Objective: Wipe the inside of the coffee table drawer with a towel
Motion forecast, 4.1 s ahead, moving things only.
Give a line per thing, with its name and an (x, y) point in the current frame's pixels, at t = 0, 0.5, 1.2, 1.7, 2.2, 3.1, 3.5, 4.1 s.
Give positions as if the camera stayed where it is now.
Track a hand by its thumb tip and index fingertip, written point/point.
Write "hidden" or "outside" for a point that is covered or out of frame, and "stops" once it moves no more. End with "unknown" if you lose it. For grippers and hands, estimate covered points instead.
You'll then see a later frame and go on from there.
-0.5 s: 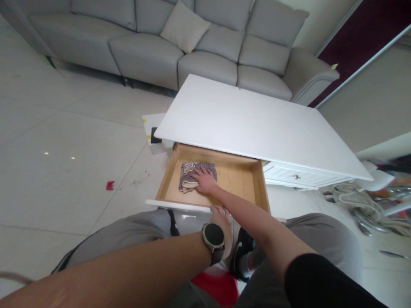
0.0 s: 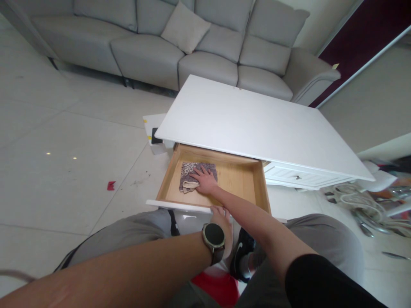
patterned brown and cream towel: (197, 177) (198, 177) (209, 183) (253, 171) (257, 175) (255, 174) (246, 189) (252, 198)
right hand: (195, 187)/(189, 175) (201, 186)/(190, 176) (220, 186)/(211, 178) (269, 174)/(252, 166) (253, 178)/(249, 179) (251, 177)/(249, 176) (248, 189)/(246, 186) (259, 196)/(248, 194)

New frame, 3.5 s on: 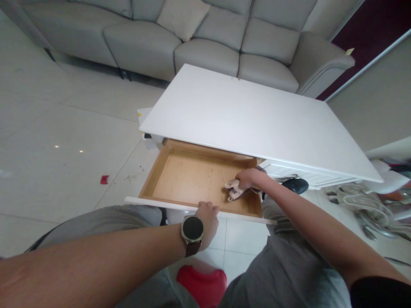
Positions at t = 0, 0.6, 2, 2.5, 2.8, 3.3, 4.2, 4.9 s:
patterned brown and cream towel: (239, 187) (243, 197) (256, 196) stops
left hand: (210, 221)/(211, 224) (212, 222)/(210, 223) (218, 236)/(215, 236) stops
right hand: (241, 188)/(239, 184) (250, 196)/(240, 192) (267, 196)/(252, 189) stops

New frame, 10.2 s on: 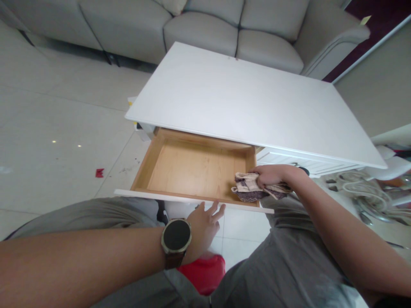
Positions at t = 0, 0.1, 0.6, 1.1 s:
patterned brown and cream towel: (254, 187) (254, 187) (254, 187) (251, 196)
right hand: (265, 187)/(250, 181) (265, 187)/(250, 181) (265, 186)/(250, 181) (258, 199)/(249, 196)

